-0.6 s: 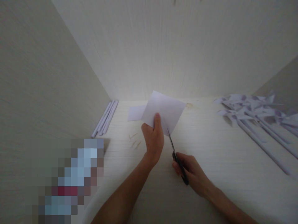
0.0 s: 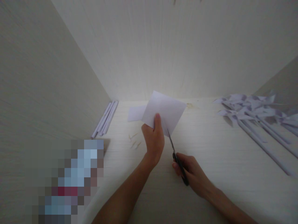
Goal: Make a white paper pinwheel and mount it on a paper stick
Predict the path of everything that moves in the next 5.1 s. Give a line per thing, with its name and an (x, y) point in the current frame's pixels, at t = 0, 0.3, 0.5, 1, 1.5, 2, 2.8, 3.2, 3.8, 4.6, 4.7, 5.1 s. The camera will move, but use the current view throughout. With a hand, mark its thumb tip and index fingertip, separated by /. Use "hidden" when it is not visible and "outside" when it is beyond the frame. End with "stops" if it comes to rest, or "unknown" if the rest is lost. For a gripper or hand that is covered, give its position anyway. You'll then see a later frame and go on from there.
white paper square: (163, 113) (164, 113) (164, 113) (164, 113) (163, 113) (165, 114) (168, 116) (169, 116) (173, 120) stops
black-handled scissors: (175, 154) (175, 155) (175, 155) (175, 155) (175, 155) (176, 154) (177, 153) (177, 153) (179, 151) stops
left hand: (159, 114)/(162, 119) (159, 114)/(162, 119) (159, 114)/(161, 118) (159, 114)/(162, 119) (159, 113)/(161, 118) (160, 115)/(163, 118) (163, 116)/(166, 120) (164, 116)/(166, 119) (168, 119)/(171, 122) (170, 121)/(172, 125) stops
right hand: (170, 163)/(179, 171) (170, 164)/(179, 171) (169, 163)/(179, 171) (170, 163)/(180, 171) (171, 164)/(180, 172) (171, 162)/(180, 171) (172, 161)/(181, 170) (172, 161)/(181, 170) (174, 158)/(181, 169) stops

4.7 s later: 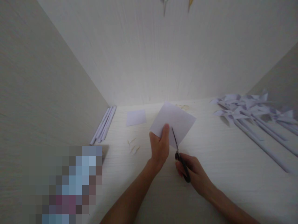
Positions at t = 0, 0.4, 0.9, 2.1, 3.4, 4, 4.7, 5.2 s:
white paper square: (172, 124) (172, 124) (158, 115) (177, 129) (159, 117) stops
black-handled scissors: (178, 153) (178, 152) (182, 149) (199, 142) (177, 152) stops
left hand: (168, 124)/(170, 128) (168, 123)/(170, 126) (156, 117)/(155, 117) (173, 137)/(168, 141) (160, 125)/(163, 135) stops
right hand: (173, 160)/(181, 171) (173, 160)/(180, 170) (175, 158)/(180, 163) (183, 146)/(188, 148) (173, 157)/(178, 168) stops

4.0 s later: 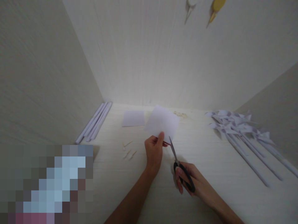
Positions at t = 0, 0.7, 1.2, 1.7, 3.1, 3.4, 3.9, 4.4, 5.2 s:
white paper square: (162, 124) (163, 124) (162, 123) (162, 124) (170, 127) (170, 127) (173, 130) (173, 130) (158, 125)
left hand: (163, 132)/(166, 143) (164, 132)/(166, 142) (165, 132)/(165, 142) (164, 132)/(165, 141) (170, 135)/(170, 145) (172, 136)/(170, 145) (174, 138)/(173, 149) (174, 139)/(173, 150) (158, 131)/(159, 133)
right hand: (175, 167)/(178, 180) (173, 168)/(179, 181) (173, 168)/(178, 181) (173, 167)/(179, 181) (173, 166)/(178, 176) (173, 165)/(178, 176) (175, 163)/(177, 174) (175, 163)/(178, 175) (173, 170)/(177, 181)

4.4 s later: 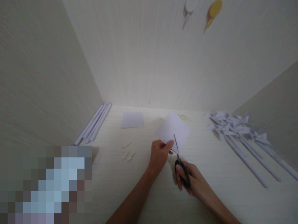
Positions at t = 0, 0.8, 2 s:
white paper square: (173, 131) (158, 126) (174, 131)
black-handled scissors: (178, 158) (177, 163) (202, 152)
left hand: (174, 140)/(174, 151) (158, 133)/(160, 135) (173, 139)/(174, 147)
right hand: (175, 165)/(178, 177) (173, 172)/(178, 183) (190, 154)/(189, 158)

